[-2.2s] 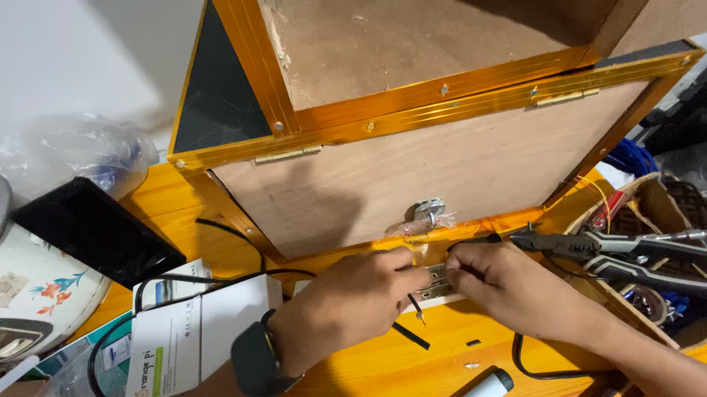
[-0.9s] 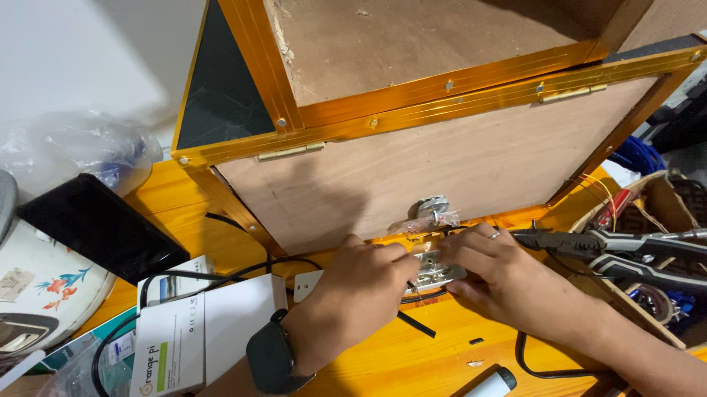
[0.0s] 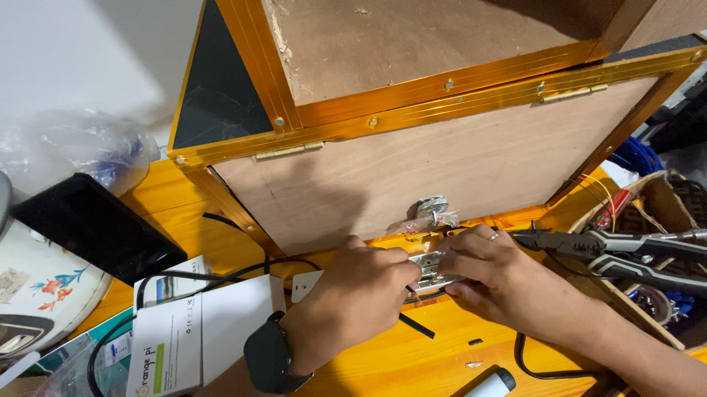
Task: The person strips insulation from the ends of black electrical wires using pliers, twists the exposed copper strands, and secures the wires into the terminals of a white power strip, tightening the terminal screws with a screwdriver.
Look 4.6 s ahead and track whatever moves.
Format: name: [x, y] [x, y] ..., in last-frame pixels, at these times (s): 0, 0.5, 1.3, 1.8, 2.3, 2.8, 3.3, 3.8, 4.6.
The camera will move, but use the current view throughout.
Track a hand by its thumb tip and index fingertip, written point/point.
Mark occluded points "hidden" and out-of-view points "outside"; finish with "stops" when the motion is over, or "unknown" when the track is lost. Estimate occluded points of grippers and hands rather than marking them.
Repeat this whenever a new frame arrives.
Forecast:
black and orange screwdriver: [452, 230] [452, 230] [452, 230] [465, 223] [497, 213] [465, 242] [461, 244] [461, 254] [463, 244]
short black wire with stripped ends: [410, 290] [412, 296] [407, 298] [411, 300] [415, 301] [415, 304] stops
left hand: [402, 289]/[406, 291] [405, 290]/[410, 293] [405, 301]/[418, 287] [405, 297]/[420, 289] [400, 293]/[415, 290] [401, 292]/[425, 290] stops
right hand: [452, 296]/[440, 273] [452, 298]/[451, 284] [581, 196]/[570, 170] [478, 258]/[450, 226] [504, 236]/[493, 189] [475, 259]/[464, 211] [473, 261]/[461, 213] [468, 278]/[456, 233] [470, 270]/[463, 219]

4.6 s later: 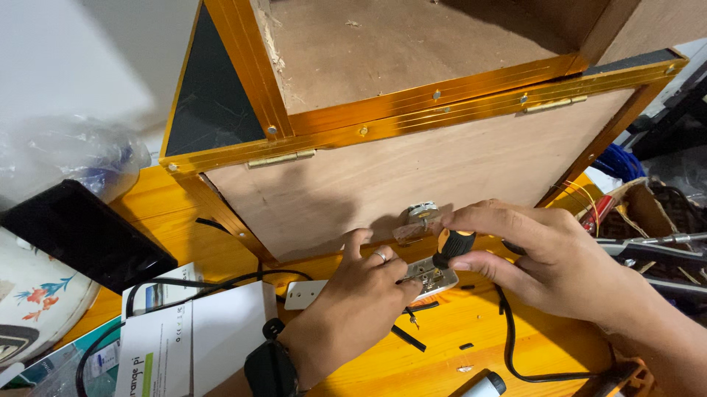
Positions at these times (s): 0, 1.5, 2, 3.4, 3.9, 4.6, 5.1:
left hand: [397, 294]/[414, 290] [398, 292]/[413, 290] [398, 294]/[409, 295] [400, 294]/[412, 294] [400, 302]/[412, 297] [408, 301]/[407, 300] [412, 306]/[417, 305]
right hand: [460, 273]/[452, 224] [463, 254]/[463, 210] [450, 269]/[454, 224] [455, 244]/[485, 211] [445, 263]/[469, 228] [449, 250]/[464, 228] [439, 269]/[465, 227]

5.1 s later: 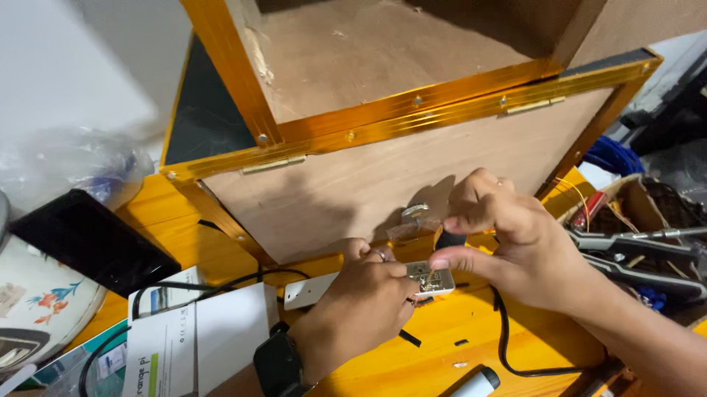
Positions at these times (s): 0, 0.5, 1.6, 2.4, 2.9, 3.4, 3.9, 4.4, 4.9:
black and orange screwdriver: [447, 243] [452, 241] [447, 236] [444, 235] [453, 218] [448, 222] [449, 216] [448, 216] [440, 223]
short black wire with stripped ends: [412, 300] [407, 296] hidden [313, 282] [308, 294] [310, 295] [314, 300] stops
left hand: [407, 306]/[412, 304] [414, 308]/[414, 299] [385, 280]/[405, 264] [400, 285]/[416, 278] [399, 293]/[408, 287] [401, 288]/[414, 283] [402, 285]/[411, 276] [401, 286]/[413, 278] [404, 286]/[416, 274]
right hand: [430, 268]/[453, 226] [445, 266]/[466, 223] [443, 257]/[456, 211] [441, 250]/[456, 207] [451, 236]/[473, 188] [444, 240]/[461, 198] [444, 234]/[474, 197] [444, 236]/[464, 193] [446, 234]/[455, 202]

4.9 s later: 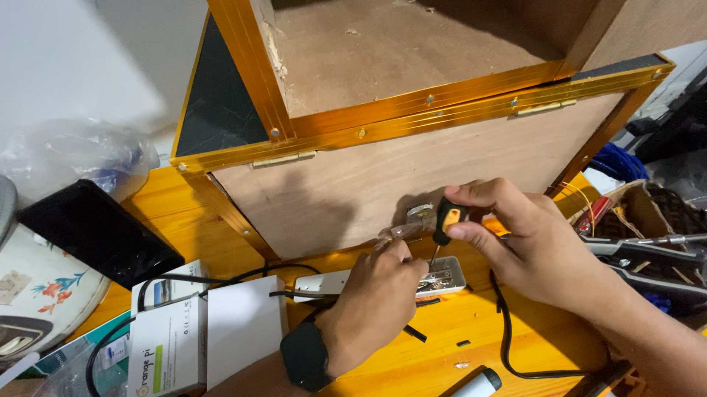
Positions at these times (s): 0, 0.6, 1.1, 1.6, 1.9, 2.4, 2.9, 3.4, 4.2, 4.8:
black and orange screwdriver: [447, 223] [464, 220] [449, 224] [440, 232] [446, 227] [442, 230] [448, 228] [440, 232] [457, 227] [441, 231]
short black wire with stripped ends: [319, 296] [317, 296] [315, 299] [306, 303] stops
left hand: [409, 286]/[421, 274] [409, 278]/[419, 276] [405, 281]/[414, 280] [418, 303]/[417, 278] stops
right hand: [453, 234]/[464, 202] [444, 231]/[474, 195] [464, 238]/[474, 215] [463, 235]/[455, 222] [476, 232]/[477, 223] [457, 236]/[450, 215] [462, 231]/[466, 210] [463, 237]/[462, 227] [447, 233]/[459, 202] [462, 240]/[456, 222]

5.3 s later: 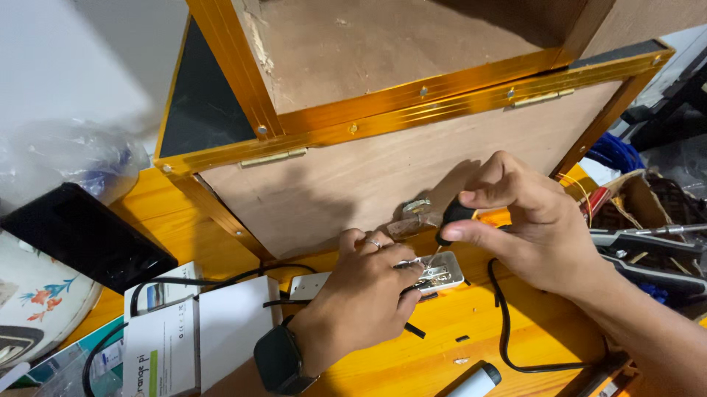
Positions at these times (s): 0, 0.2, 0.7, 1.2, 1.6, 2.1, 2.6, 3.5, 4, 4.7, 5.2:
white power strip base with metal terminals: [432, 273] [431, 271] [431, 273] [434, 276] [433, 276] [423, 282] [400, 289] stops
black and orange screwdriver: [454, 221] [443, 225] [450, 220] [455, 226] [451, 220] [442, 227] [451, 236] stops
short black wire with stripped ends: [298, 301] [298, 301] [298, 301] [299, 301] [300, 292] [369, 292] [374, 285] [383, 274] [383, 285] [369, 290] [302, 258]
left hand: [417, 294]/[417, 275] [416, 293]/[418, 273] [417, 295]/[417, 274] [422, 295]/[424, 273] [419, 298]/[421, 276] [361, 265]/[357, 267] [386, 282]/[381, 278] [383, 276]/[379, 268] [390, 285]/[385, 276] [364, 301]/[378, 290] [357, 296]/[379, 298]
right hand: [453, 229]/[459, 202] [474, 228]/[464, 218] [448, 225]/[469, 206] [447, 241]/[478, 210] [446, 231]/[474, 202] [461, 263]/[426, 235] [426, 319]/[409, 295] [425, 315]/[415, 303] [428, 319]/[412, 304] [436, 321]/[400, 294] [428, 321]/[392, 296]

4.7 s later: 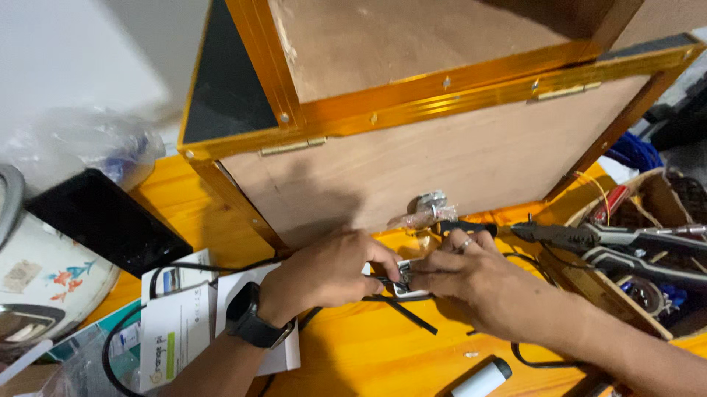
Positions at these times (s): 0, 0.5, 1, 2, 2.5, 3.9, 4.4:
white power strip base with metal terminals: [413, 280] [412, 281] [411, 283] [412, 280] [413, 278] [430, 295] [427, 289]
white power strip cover: [324, 274] [324, 274] [324, 274] [358, 278] [375, 242] [430, 280] [427, 274]
short black wire with stripped ends: [383, 280] [317, 247] [396, 282] [368, 286] [373, 284] [389, 283] [294, 272]
left hand: [379, 290]/[393, 281] [371, 286]/[393, 288] [380, 288]/[382, 294] [355, 281]/[355, 268] [355, 242]/[359, 239] [392, 305]/[405, 280] [403, 293]/[403, 283]
right hand: [450, 313]/[414, 286] [441, 313]/[406, 287] [443, 316]/[409, 291] [436, 308]/[400, 292] [435, 304]/[413, 287] [460, 292]/[447, 272] [461, 289]/[444, 271]

